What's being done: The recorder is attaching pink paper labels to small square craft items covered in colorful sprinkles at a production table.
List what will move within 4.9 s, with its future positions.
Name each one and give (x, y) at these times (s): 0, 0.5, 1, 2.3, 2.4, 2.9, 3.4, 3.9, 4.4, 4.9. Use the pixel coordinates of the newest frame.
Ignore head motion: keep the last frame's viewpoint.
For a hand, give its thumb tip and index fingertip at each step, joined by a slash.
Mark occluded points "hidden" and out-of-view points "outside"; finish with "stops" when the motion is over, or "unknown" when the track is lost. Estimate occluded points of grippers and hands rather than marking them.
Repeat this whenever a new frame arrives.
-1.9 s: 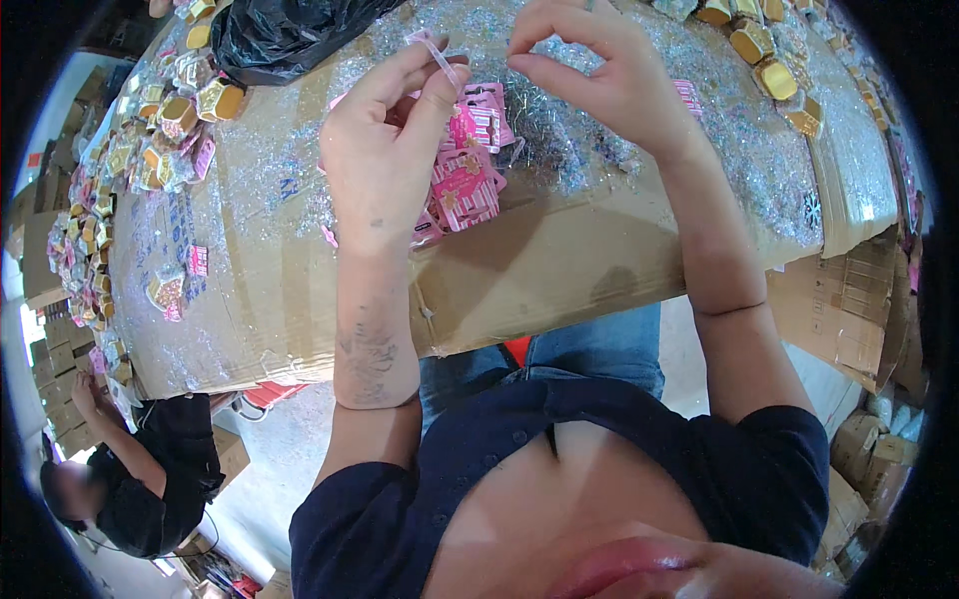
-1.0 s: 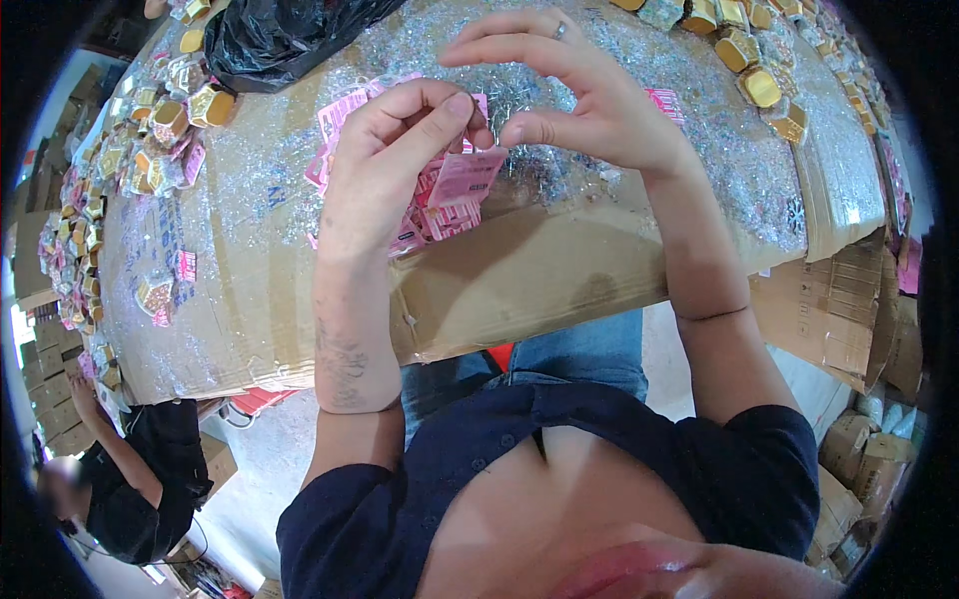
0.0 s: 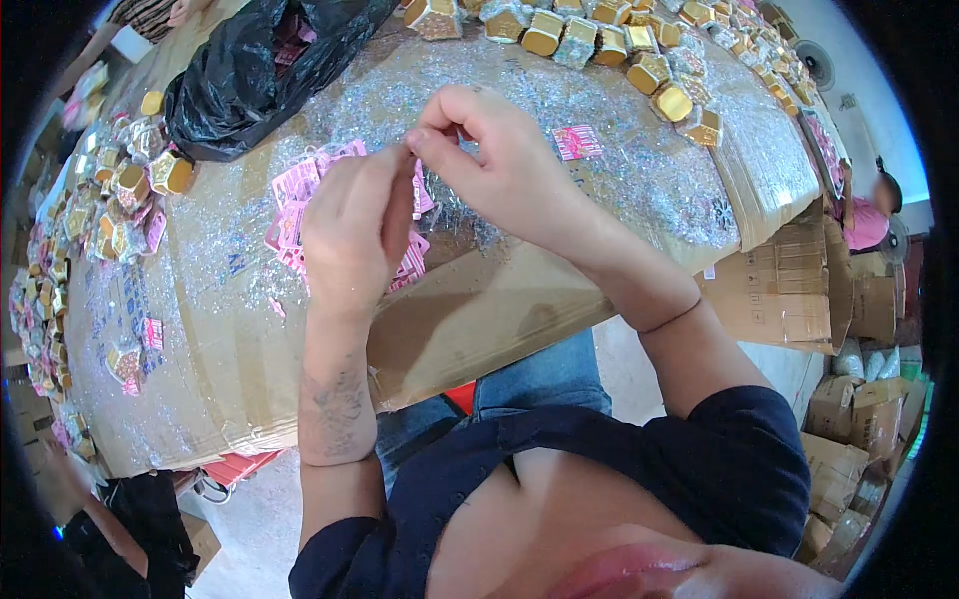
pink paper label: (421, 192) (445, 259) (425, 199) (427, 199) (425, 192) (422, 193) (431, 209) hidden hidden hidden
sprinkled gingerbread house ornament: (575, 42) (575, 42) (562, 36) (454, 123) (461, 119) (464, 120) (472, 113) (131, 198) (135, 265) (135, 265)
left hand: (407, 168)/(403, 151) (418, 185)/(429, 179) (398, 159)/(407, 152) (403, 166)/(394, 154) (403, 164)/(396, 153) (399, 166)/(397, 155) (423, 175)/(403, 146) (142, 205)/(126, 231) (358, 219)/(329, 174) (287, 163)/(287, 143)
right hand: (414, 148)/(433, 143) (453, 199)/(440, 178) (545, 53)/(560, 23) (506, 80)/(461, 69) (502, 82)/(465, 65) (492, 131)/(494, 56) (496, 152)/(503, 51) (439, 182)/(425, 131) (450, 175)/(442, 156) (459, 161)/(457, 148)

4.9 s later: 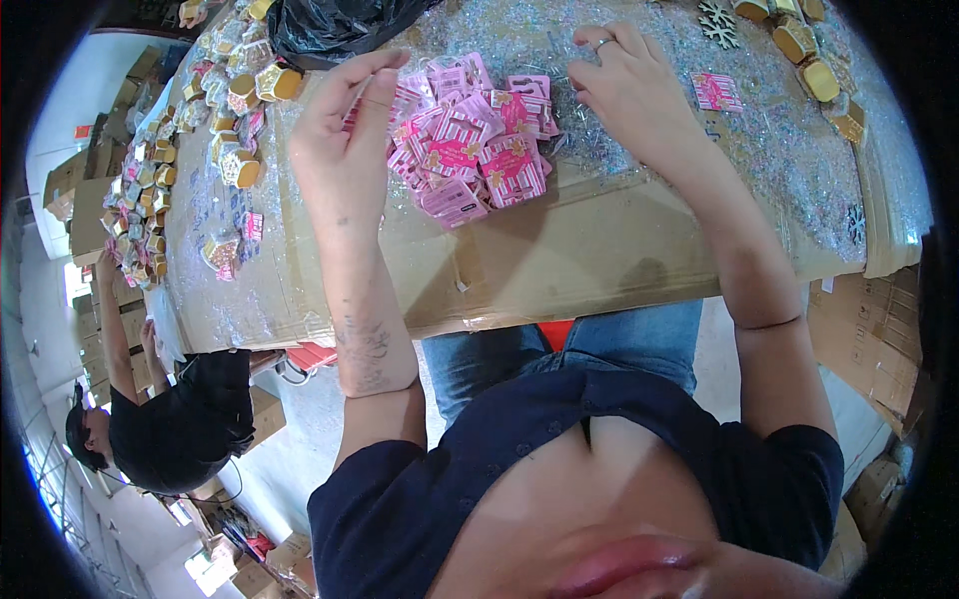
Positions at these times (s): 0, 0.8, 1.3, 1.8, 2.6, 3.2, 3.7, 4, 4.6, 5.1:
pink paper label: hidden (516, 178) (515, 177) (511, 155) (553, 145) (585, 139) (578, 190) (526, 144) (505, 122) (465, 140)
sprinkled gingerbread house ornament: hidden hidden hidden hidden hidden outside outside outside outside (563, 16)
left hand: (385, 73)/(387, 54) (521, 197)/(505, 140) (458, 197)/(452, 173) (473, 147)/(471, 126) (496, 101)/(502, 94) (548, 102)/(565, 98) (529, 128)/(560, 110) (505, 97)/(520, 92) (506, 71)/(507, 67) (523, 91)/(512, 81)
right hand: (584, 87)/(582, 74) (561, 95)/(557, 90) (523, 152)/(518, 143) (531, 118)/(528, 109) (547, 113)/(529, 101) (562, 88)/(574, 81) (552, 128)/(556, 115) (576, 10)/outside outside outside

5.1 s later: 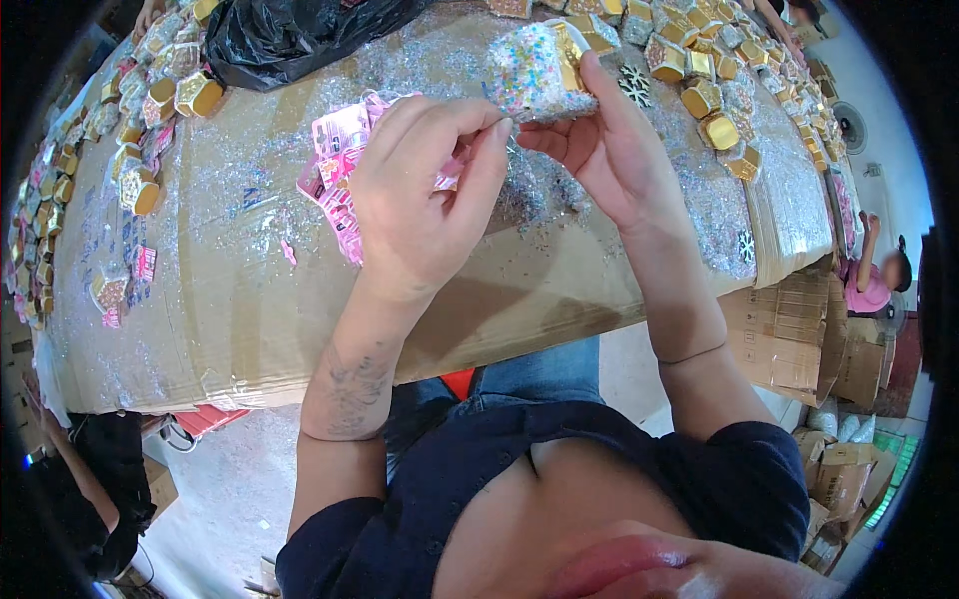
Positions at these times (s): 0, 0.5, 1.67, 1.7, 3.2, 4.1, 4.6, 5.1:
pink paper label: (448, 175) (468, 179) (336, 109) (291, 115) hidden hidden hidden hidden
sprinkled gingerbread house ornament: (539, 70) (540, 81) (292, 16) (251, 26) hidden hidden hidden hidden
pink paper label: hidden hidden hidden hidden hidden (466, 91) (500, 202) (501, 165)
sprinkled gingerbread house ornament: hidden hidden (620, 45) (620, 45) (620, 45) (620, 45) (620, 45) (589, 28)
left hand: (496, 135)/(492, 123) (494, 143)/(496, 125) outside outside (371, 90)/(372, 86) (478, 124)/(457, 96) (488, 146)/(477, 119) (455, 119)/(439, 118)
right hand: (594, 59)/(539, 56) (594, 72)/(539, 70) outside/(292, 6) outside/(248, 7) (491, 103)/(477, 104) (485, 107)/(467, 109) (493, 127)/(490, 143) (547, 38)/(557, 14)

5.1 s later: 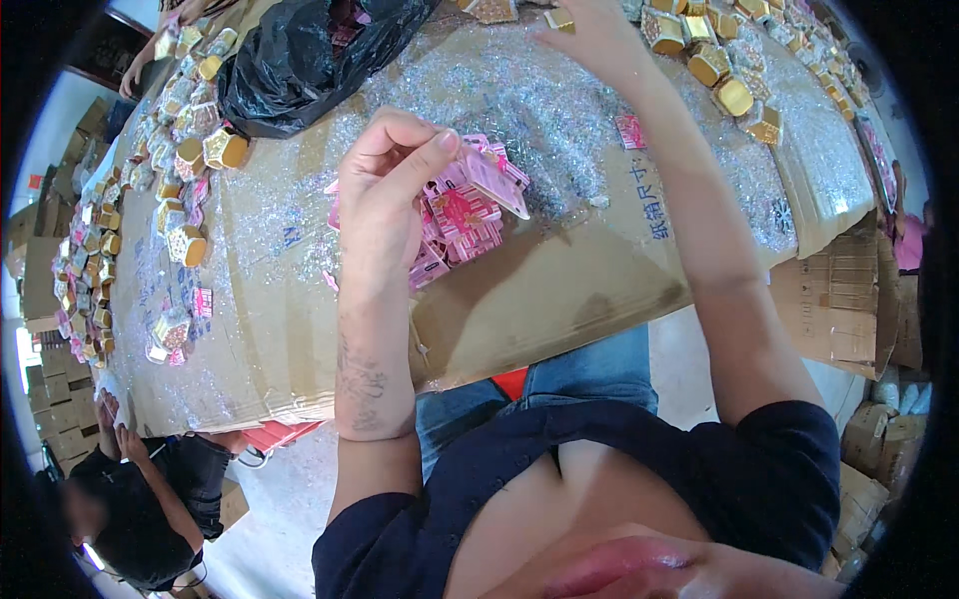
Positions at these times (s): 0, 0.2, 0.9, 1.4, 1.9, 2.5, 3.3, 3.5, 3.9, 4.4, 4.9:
pink paper label: (493, 178) (465, 191) (463, 218) (471, 221) (486, 207) (491, 207) (517, 82) (549, 65) (231, 84) hidden hidden
sprinkled gingerbread house ornament: (565, 18) (577, 19) (487, 76) (495, 82) (508, 70) (508, 77) (551, 24) (593, 11) (203, 35) hidden hidden
pink paper label: hidden hidden hidden hidden hidden hidden (465, 126) (464, 124) (452, 115) (417, 114) (433, 130)
left hand: (442, 144)/(426, 147) (449, 135)/(434, 145) (481, 144)/(469, 146) (480, 153)/(468, 153) (481, 146)/(479, 126) (469, 131)/(442, 89) (449, 111)/(460, 96) (432, 102)/(450, 91) (444, 115)/(437, 90) (378, 102)/(377, 92) (417, 115)/(407, 108)
right hand: (530, 37)/(534, 10) (555, 28)/outside (511, 34)/(473, 45) (497, 42)/(483, 38) (513, 24)/(497, 16) (510, 28)/(487, 26) outside outside outside (527, 122)/(524, 107) (527, 106)/(525, 96)

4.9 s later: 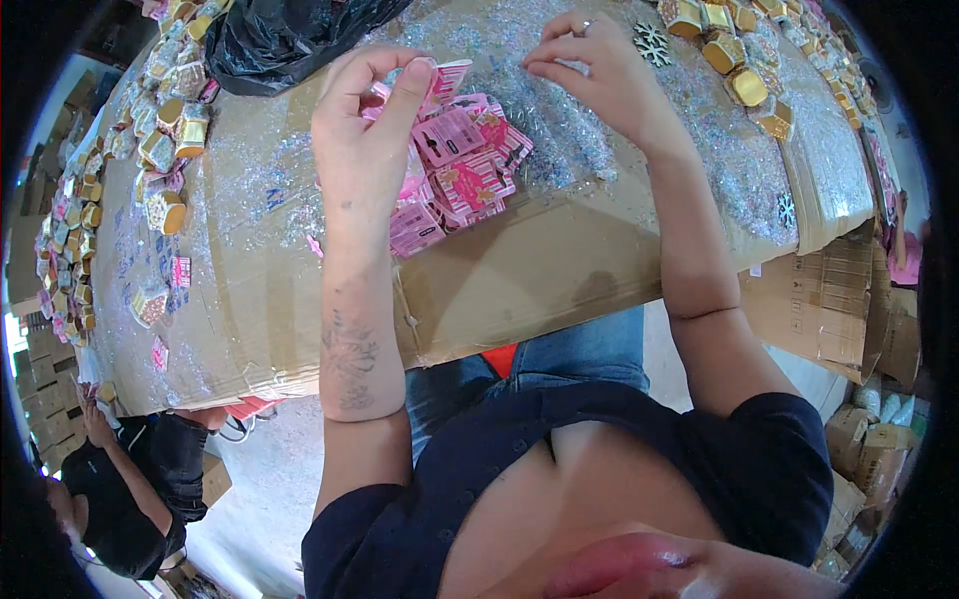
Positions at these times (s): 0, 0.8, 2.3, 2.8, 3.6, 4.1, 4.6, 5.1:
pink paper label: (439, 85) (440, 126) (451, 138) (460, 135) (505, 147) (493, 169) (490, 175) (498, 171)
left hand: (424, 68)/(413, 60) (435, 66)/(445, 68) (444, 75)/(453, 75) (451, 77)/(465, 75) (479, 74)/(507, 73) (498, 126)/(514, 123) (489, 106)/(505, 106) (484, 103)/(500, 98)
right hand: (540, 70)/(538, 60) (535, 42)/(523, 55) (545, 56)/(552, 66) (536, 60)/(537, 73) (528, 84)/(535, 74) (525, 117)/(520, 101) (516, 130)/(504, 74) (519, 102)/(515, 83)

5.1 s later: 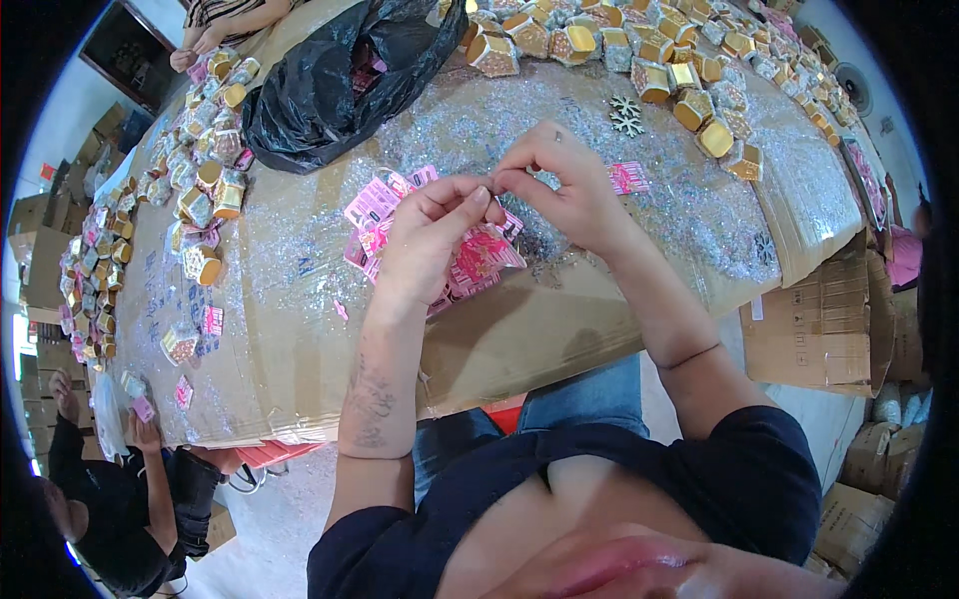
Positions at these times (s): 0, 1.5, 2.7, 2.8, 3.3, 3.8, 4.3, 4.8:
pink paper label: (491, 247) (458, 250) (442, 245) (441, 245) (459, 257) (474, 267) (466, 269) (469, 278)
sprinkled gingerbread house ornament: hidden (517, 122) (510, 144) (512, 145) (532, 140) (570, 99) (501, 155) (514, 146)
left hand: (479, 191)/(492, 186) (447, 179)/(448, 163) (429, 179)/(425, 163) (429, 178)/(425, 162) (457, 186)/(451, 178) (472, 187)/(479, 195) (474, 186)/(486, 189) (507, 205)/(516, 219)
right hand: (505, 190)/(501, 175) (558, 107)/(519, 106) (552, 133)/(515, 126) (552, 133)/(517, 126) (564, 129)/(536, 116) (591, 94)/(574, 80) (504, 174)/(488, 147) (521, 179)/(505, 165)

